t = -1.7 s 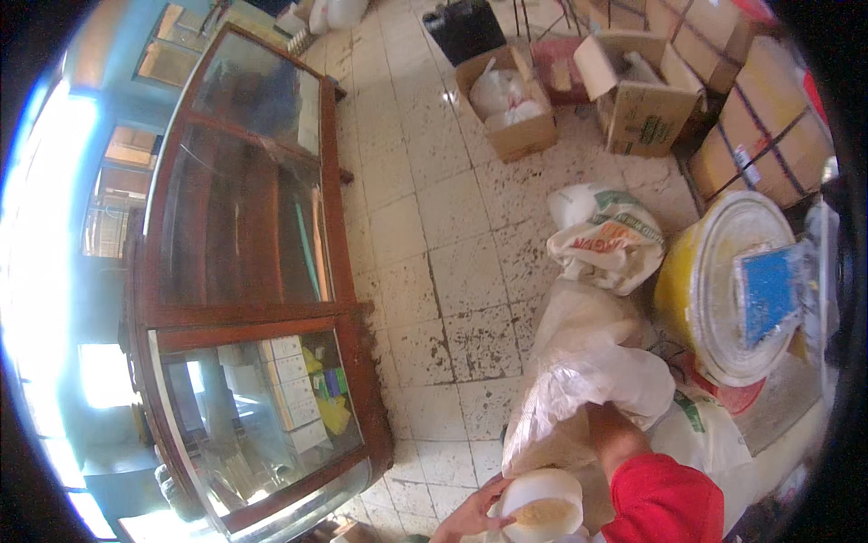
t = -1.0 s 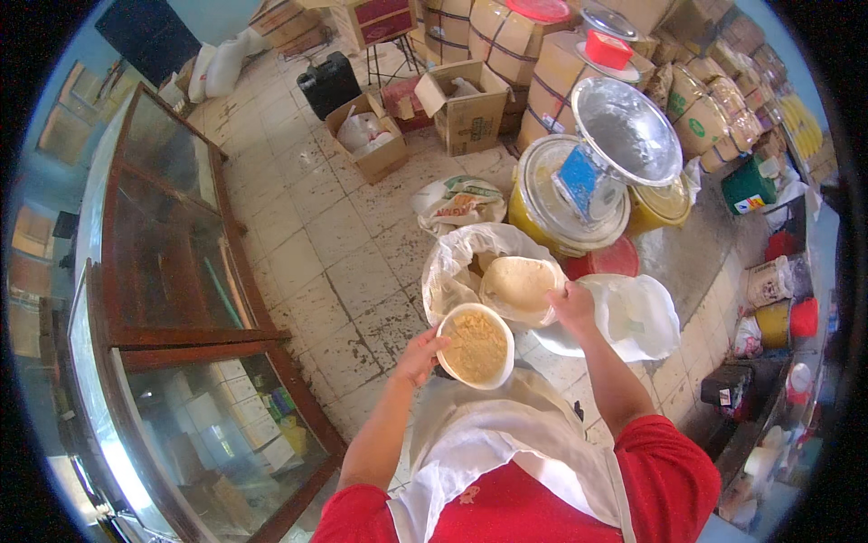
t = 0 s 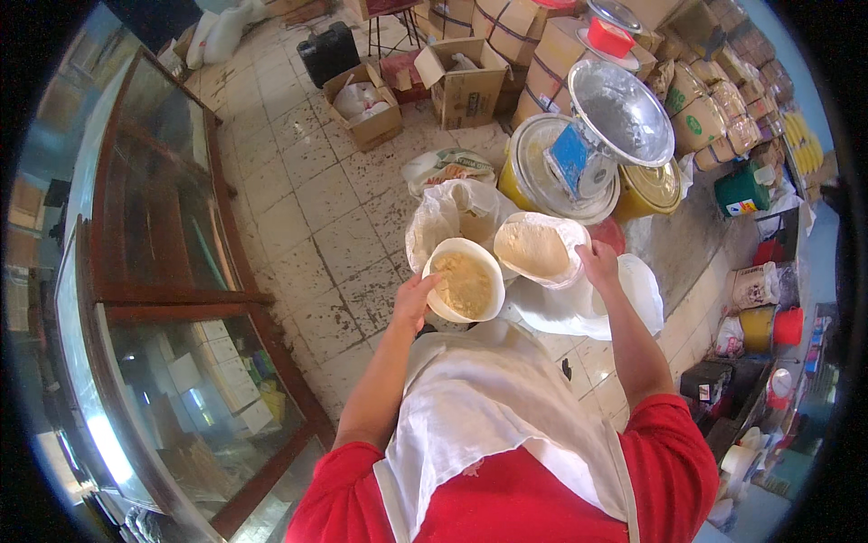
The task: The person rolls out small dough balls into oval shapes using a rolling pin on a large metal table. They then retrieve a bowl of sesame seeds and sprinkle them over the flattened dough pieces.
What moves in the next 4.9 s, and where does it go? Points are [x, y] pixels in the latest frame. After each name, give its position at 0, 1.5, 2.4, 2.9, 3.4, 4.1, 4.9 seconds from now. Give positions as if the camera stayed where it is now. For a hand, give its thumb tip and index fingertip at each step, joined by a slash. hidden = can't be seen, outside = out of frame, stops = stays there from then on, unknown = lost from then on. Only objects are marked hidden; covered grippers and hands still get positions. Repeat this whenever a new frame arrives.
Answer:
white plastic bowl: [462, 281] [479, 281] [466, 281] [467, 296] [450, 293] [591, 480] outside
white plastic scoop: [540, 248] [561, 240] hidden hidden hidden hidden hidden
left hand: [437, 274]/[439, 271] [450, 279]/[450, 270] [435, 286]/[437, 276] [434, 301]/[433, 291] [407, 305]/[408, 282] [586, 475]/[587, 456] outside
right hand: [578, 247]/[583, 249] [604, 223]/[607, 232] [499, 243]/[516, 251] [520, 252]/[518, 254] [556, 311]/[571, 301] [460, 508]/[455, 507] outside

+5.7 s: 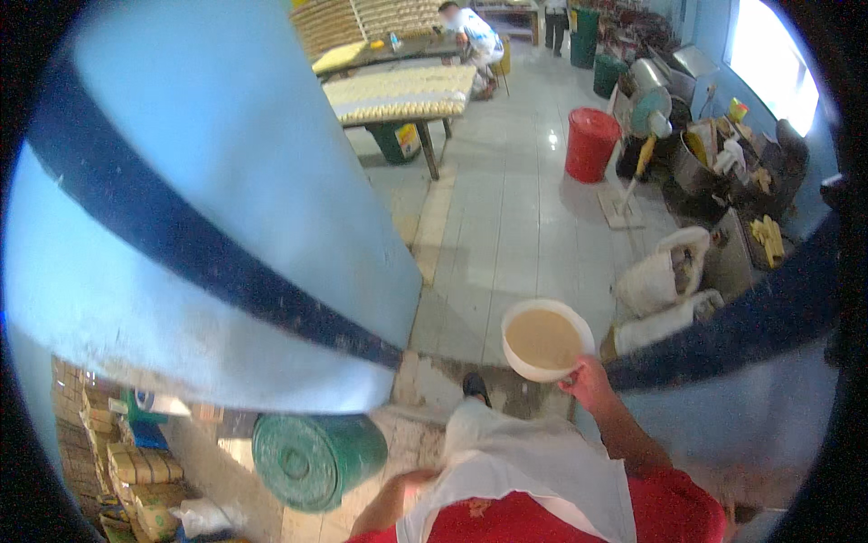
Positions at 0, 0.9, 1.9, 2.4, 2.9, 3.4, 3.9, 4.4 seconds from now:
white plastic bowl: [547, 339] [511, 157] [489, 68] [476, 62] [486, 68] [496, 74] [482, 72] [476, 70]
left hand: [447, 457]/[442, 448] [475, 152]/[480, 160] [485, 69]/[485, 74] [476, 62]/[476, 66] [492, 65]/[491, 72] [505, 68]/[504, 77] [488, 67]/[488, 76] [483, 65]/[482, 73]
right hand: [576, 355]/[568, 354] [530, 150]/[526, 156] [499, 58]/[497, 56] [481, 59]/[476, 58] [483, 60]/[482, 61] [469, 74]/[468, 74] [484, 66]/[481, 67] [458, 67]/[457, 68]

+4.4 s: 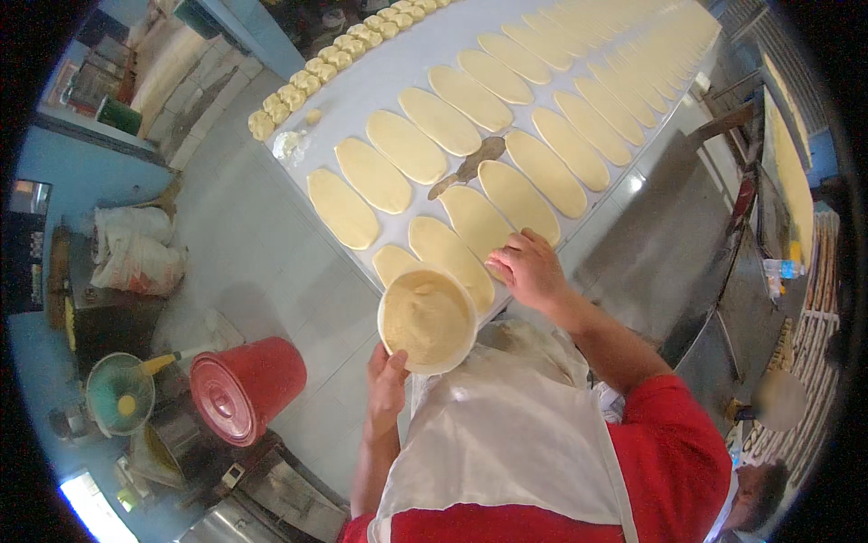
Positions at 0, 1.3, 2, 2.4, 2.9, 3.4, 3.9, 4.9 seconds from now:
white plastic bowl: [427, 320] [373, 329] [394, 270] [402, 267] [402, 266] [452, 222] [495, 228] [516, 290]
left hand: [400, 352]/[402, 332] [368, 367]/[361, 354] [387, 304]/[378, 292] [388, 302]/[383, 289] [387, 301]/[383, 289] [437, 251]/[429, 241] [488, 259]/[475, 255] [503, 324]/[487, 309]
right hand: [493, 276]/[494, 271] [361, 235]/[365, 231] [405, 282]/[402, 268] [412, 186]/[414, 185] [451, 141]/[452, 135] [465, 234]/[466, 226] [485, 112]/[483, 111] [563, 217]/[560, 217]

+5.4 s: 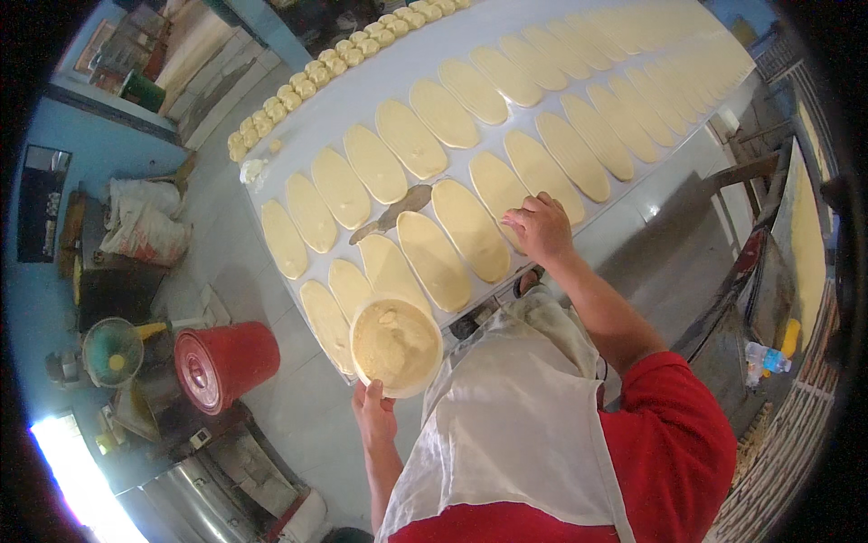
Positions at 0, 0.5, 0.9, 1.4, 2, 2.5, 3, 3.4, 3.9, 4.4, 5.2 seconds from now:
white plastic bowl: [396, 348] [484, 297] [488, 278] [511, 246] [533, 231] [476, 223] [503, 172] [559, 157] [565, 167] [588, 168] [578, 243]
left hand: [377, 381]/[376, 362] [459, 324]/[455, 304] [462, 305]/[457, 286] [489, 268]/[478, 249] [522, 260]/[505, 248] [464, 254]/[451, 246] [495, 195]/[478, 191] [554, 175]/[538, 174] [572, 189]/[549, 187] [593, 189]/[570, 183] [579, 273]/[555, 265]
right hand: [507, 228]/[509, 222] [491, 312]/[492, 306] [551, 214]/[553, 210] [580, 191]/[577, 183] [540, 174]/[539, 174] [492, 106]/[494, 104] [531, 143]/[524, 135] [573, 130]/[570, 132] [553, 69]/[552, 68] [605, 169]/[600, 167] [620, 142]/[619, 139]

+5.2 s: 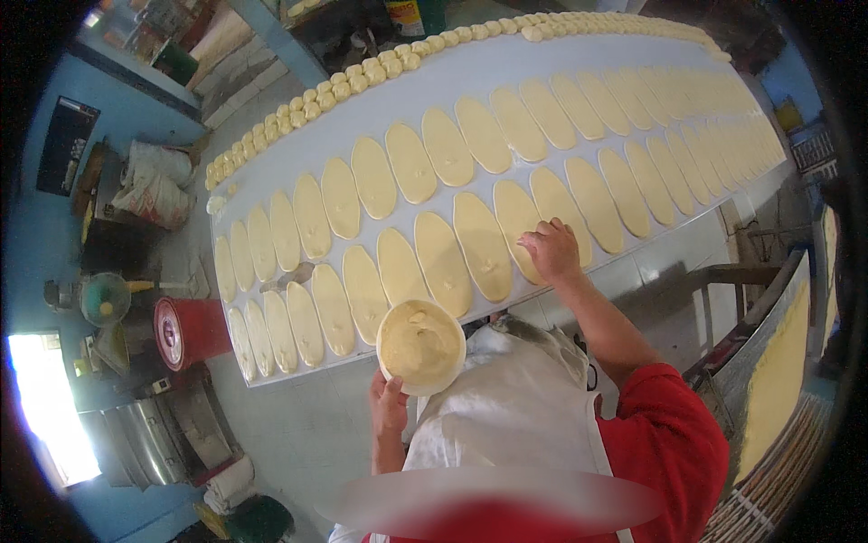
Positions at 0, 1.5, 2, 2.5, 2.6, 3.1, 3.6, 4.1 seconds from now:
white plastic bowl: [420, 348] [542, 281] [537, 245] [502, 221] [508, 211] [570, 193] [583, 216] [594, 232]
left hand: [397, 377]/[397, 358] [527, 306]/[512, 293] [520, 270]/[507, 256] [486, 245]/[476, 232] [492, 233]/[481, 221] [559, 210]/[544, 203] [582, 238]/[561, 230] [591, 258]/[572, 246]
right hand: [521, 250]/[524, 246] [580, 259]/[574, 252] [557, 198]/[556, 201] [546, 139]/[546, 135] [555, 134]/[554, 128] [586, 200]/[586, 197] [580, 127]/[580, 127] [613, 211]/[608, 202]

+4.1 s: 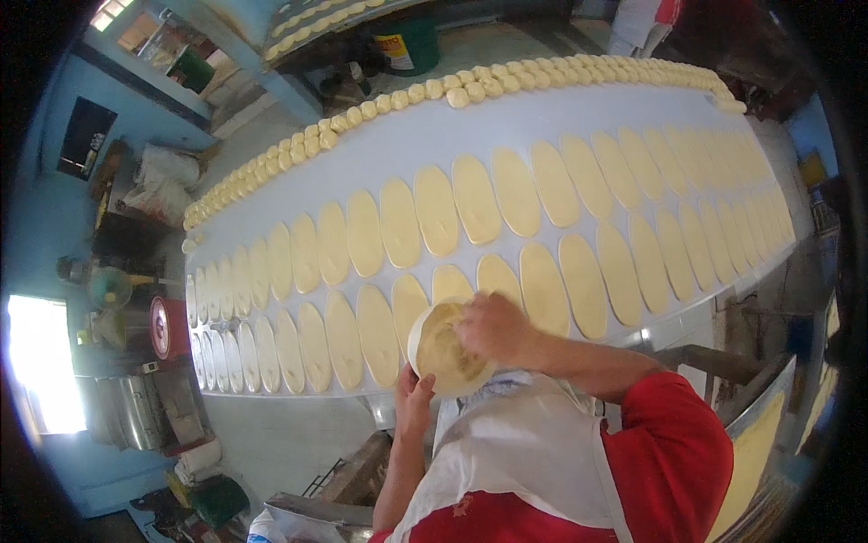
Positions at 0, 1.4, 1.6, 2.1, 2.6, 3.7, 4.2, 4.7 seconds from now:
white plastic bowl: [452, 348] [492, 378] [501, 377] [515, 363] [569, 341] [526, 277] [589, 267] [579, 287]
left hand: [431, 376]/[426, 357] [462, 395]/[460, 373] [472, 391]/[469, 369] [492, 388]/[483, 368] [552, 364]/[540, 344] [502, 299]/[491, 281] [572, 286]/[560, 276] [562, 312]/[549, 297]
right hand: [473, 332]/[472, 320] [509, 390]/[513, 385] [517, 393]/[521, 391] [588, 310]/[590, 305] [591, 340]/[590, 331] [591, 195]/[591, 191] [599, 279]/[599, 273] [614, 194]/[613, 191]

